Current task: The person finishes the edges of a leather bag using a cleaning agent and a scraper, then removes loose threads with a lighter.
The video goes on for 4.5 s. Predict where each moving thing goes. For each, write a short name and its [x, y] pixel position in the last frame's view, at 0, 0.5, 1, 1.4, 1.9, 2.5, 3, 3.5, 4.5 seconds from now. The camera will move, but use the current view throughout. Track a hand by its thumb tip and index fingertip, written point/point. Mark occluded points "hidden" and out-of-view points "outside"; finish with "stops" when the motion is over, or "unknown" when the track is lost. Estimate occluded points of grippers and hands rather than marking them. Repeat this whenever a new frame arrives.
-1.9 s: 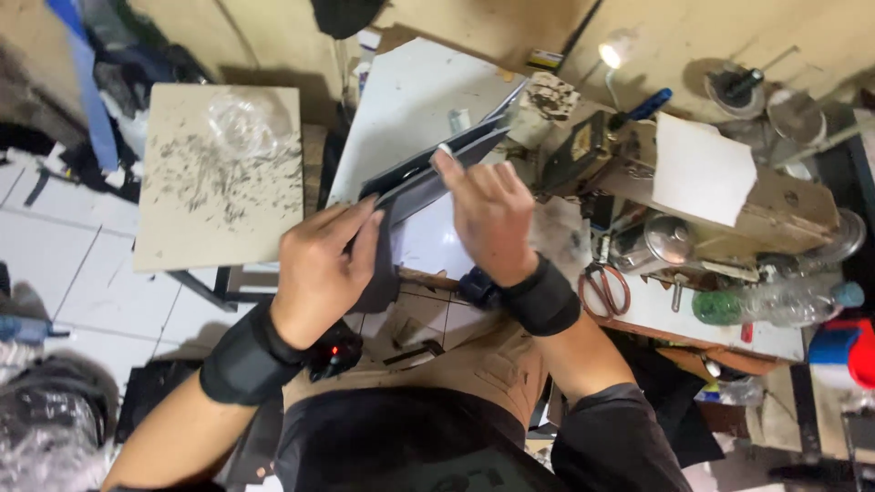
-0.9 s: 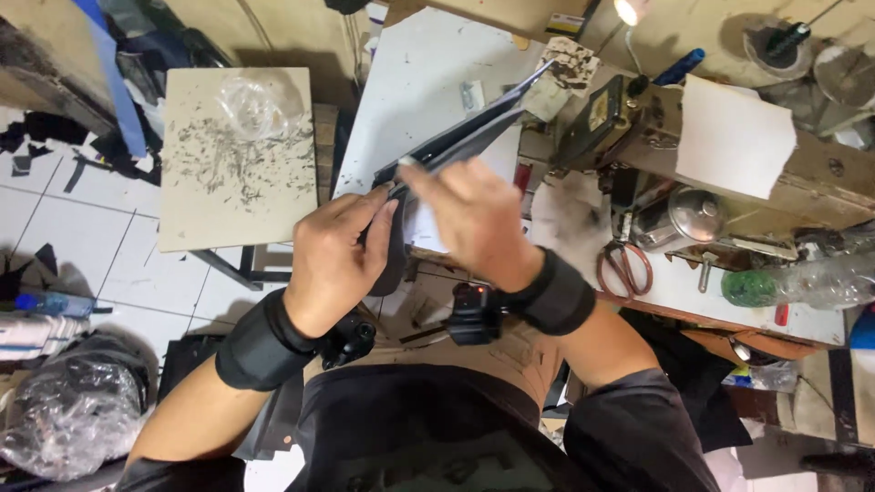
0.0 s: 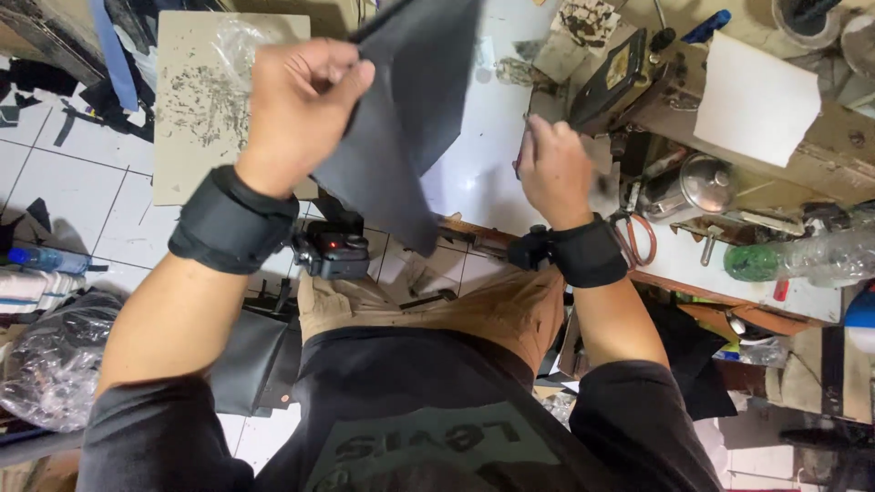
black leather bag: [403, 109] [387, 95] [381, 95] [339, 50] [360, 96] [346, 106] [347, 86] [319, 102] [329, 80]
white wiping cloth: [599, 171] [599, 171] [599, 171] [599, 171] [599, 171] [599, 171] [599, 171] [599, 171] [562, 176]
small beige scraper strip: [489, 122] [517, 131] stops
left hand: [368, 71]/[365, 73] [318, 32]/[315, 24] [389, 169]/[366, 110] [388, 173]/[385, 135] [328, 134]/[331, 118] [320, 139]/[321, 129] [300, 134]/[279, 111] [294, 148]/[275, 127] [293, 87]/[294, 80]
right hand: [531, 136]/[533, 116] [455, 215]/[458, 154] [419, 90]/[412, 85] [390, 50]/[398, 77] [460, 118]/[467, 98] [434, 114]/[453, 76] [426, 110]/[452, 79] [425, 107]/[444, 72] [555, 200]/[571, 194]

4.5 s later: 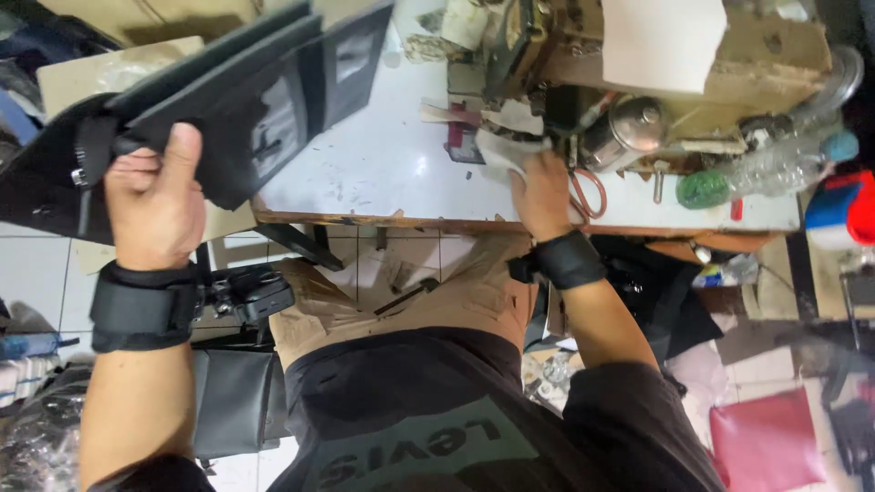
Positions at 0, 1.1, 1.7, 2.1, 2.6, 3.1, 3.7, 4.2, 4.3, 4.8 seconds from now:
black leather bag: [226, 109] [243, 156] [303, 122] [224, 173] [251, 160] [322, 123] [249, 194] [228, 195] [208, 216] [260, 159]
white wiping cloth: [509, 153] [295, 122] [77, 212] [277, 139] [416, 43] [166, 184] [264, 163] [326, 81] [212, 205] [179, 210]
left hand: [187, 125]/[187, 118] [285, 177]/[291, 166] [285, 184]/[284, 160] [276, 185]/[272, 187] [277, 203]/[267, 210] [283, 215]/[283, 193] [282, 229]/[287, 216] [255, 228]/[266, 213] [268, 237]/[264, 206] [280, 230]/[266, 202]
right hand: [511, 178]/[526, 168] [380, 92]/[351, 100] [261, 164]/[198, 154] [369, 113]/[338, 117] [489, 55]/[462, 42] [280, 210]/[237, 180] [331, 168]/[315, 152] [386, 119]/[378, 111] [340, 186]/[307, 174] [281, 220]/[240, 202]

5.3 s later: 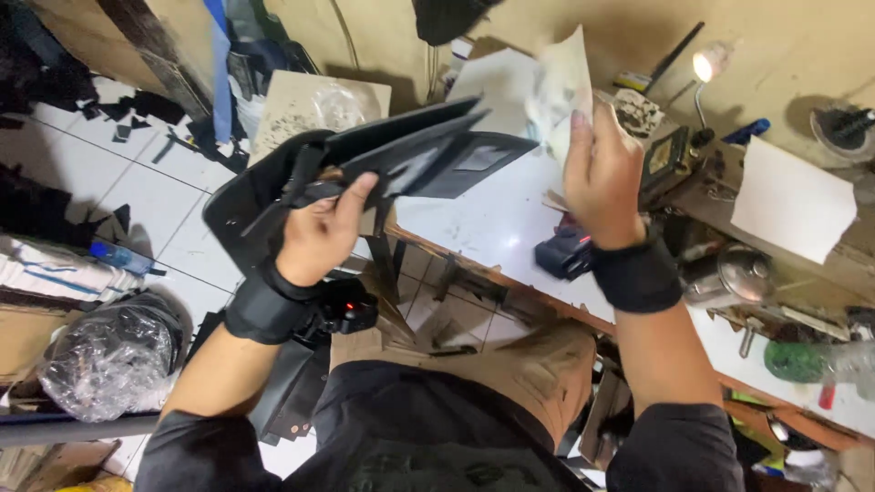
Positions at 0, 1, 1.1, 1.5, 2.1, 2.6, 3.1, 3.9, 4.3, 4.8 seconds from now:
black leather bag: [369, 157] [400, 131] [418, 139] [413, 164] [395, 185] [407, 178] [405, 176] [400, 179] [418, 175] [433, 184]
white wiping cloth: [563, 96] [524, 196] [505, 199] [536, 168] [564, 122] [398, 221] [434, 214] [461, 181] [464, 211] [461, 224]
left hand: [363, 189]/[352, 200] [331, 111]/[344, 137] [321, 104]/[337, 110] [430, 216]/[438, 188] [357, 143]/[400, 149] [387, 158]/[410, 185] [378, 147]/[382, 179] [439, 133]/[409, 158] [445, 132]/[414, 162] [428, 133]/[405, 163]
right hand: [563, 136]/[559, 128] [531, 195]/[536, 187] [500, 205]/[502, 193] [513, 154]/[505, 145] [532, 145]/[553, 117] [417, 243]/[392, 217] [447, 216]/[439, 198] [458, 227]/[446, 208] [481, 234]/[448, 204] [481, 238]/[456, 211]

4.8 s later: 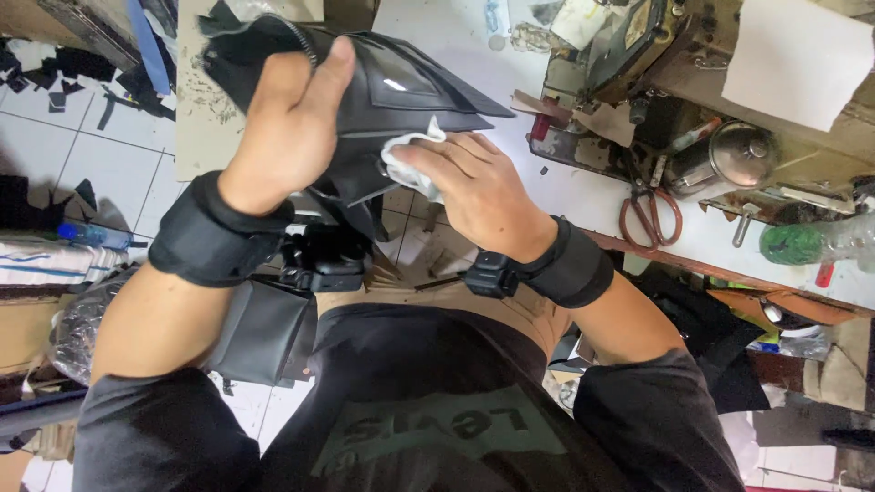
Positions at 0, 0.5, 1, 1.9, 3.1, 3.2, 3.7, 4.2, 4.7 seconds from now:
black leather bag: [369, 116] [332, 110] [315, 112] [323, 121] [349, 94] [349, 95] [369, 162] [358, 167] [345, 154]
white wiping cloth: [413, 160] [388, 104] [397, 123] [417, 130] [407, 131] [397, 150] [399, 113] [380, 109] [386, 87]
left hand: [345, 50]/[332, 95] [317, 58]/[298, 118] [308, 59]/[310, 112] [354, 39]/[336, 96] [326, 43]/[330, 99] [327, 44]/[327, 101] [402, 177]/[328, 152] [350, 140]/[346, 105] [349, 108]/[342, 64]
right hand: [441, 173]/[402, 146] [435, 163]/[410, 132] [417, 179]/[387, 147] [455, 149]/[433, 122] [432, 151]/[410, 126] [421, 165]/[401, 135] [441, 122]/[421, 102] [409, 124]/[383, 91] [421, 113]/[401, 84]

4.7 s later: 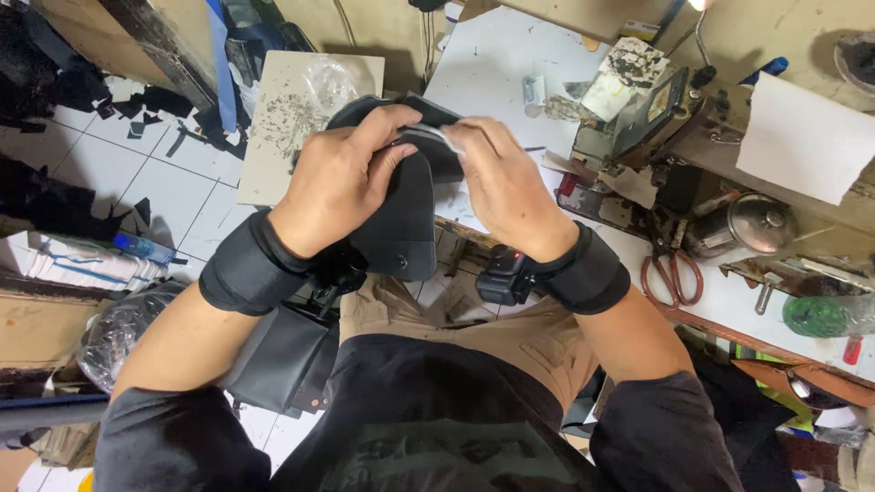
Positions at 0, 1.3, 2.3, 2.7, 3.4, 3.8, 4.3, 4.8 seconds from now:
black leather bag: [399, 184] [424, 199] [428, 135] [439, 118] [412, 133] [276, 122] [267, 130] [260, 118]
white wiping cloth: [440, 137] [479, 175] [551, 124] [456, 182] [514, 131] [551, 158] [504, 234] [470, 214]
left hand: [409, 148]/[411, 114] [434, 152]/[445, 118] [378, 79]/[359, 49] [363, 64]/[342, 33] [340, 115]/[327, 101] [181, 142]/[201, 113] [160, 159]/[197, 125] [161, 138]/[179, 118]
right hand: [466, 160]/[453, 135] [497, 171]/[479, 148] [565, 154]/[557, 127] [465, 210]/[448, 196] [534, 126]/[524, 106] [556, 169]/[560, 141] [515, 228]/[494, 204] [484, 220]/[463, 196]

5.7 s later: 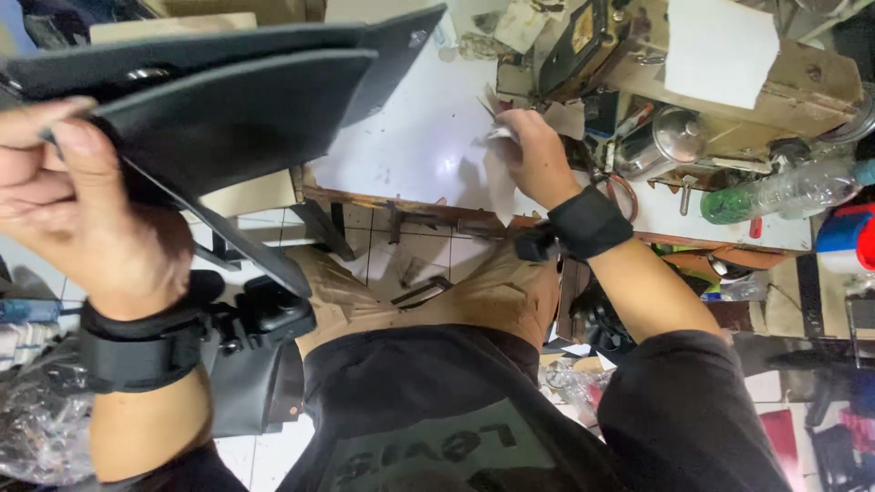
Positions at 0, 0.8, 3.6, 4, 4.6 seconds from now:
black leather bag: [226, 116] [336, 124] hidden hidden hidden
white wiping cloth: [500, 167] [472, 152] stops
clear plastic bottle with green bottom: [786, 191] [786, 191] [769, 265] [787, 265] [778, 188]
curled paper scrap with print: [563, 119] [544, 119] stops
left hand: [79, 166]/[89, 145] [215, 119]/[215, 152] unknown
right hand: [502, 149]/[493, 119] [554, 155]/[554, 131] [805, 326]/[794, 314] [859, 332]/[853, 334] [837, 165]/[872, 160]

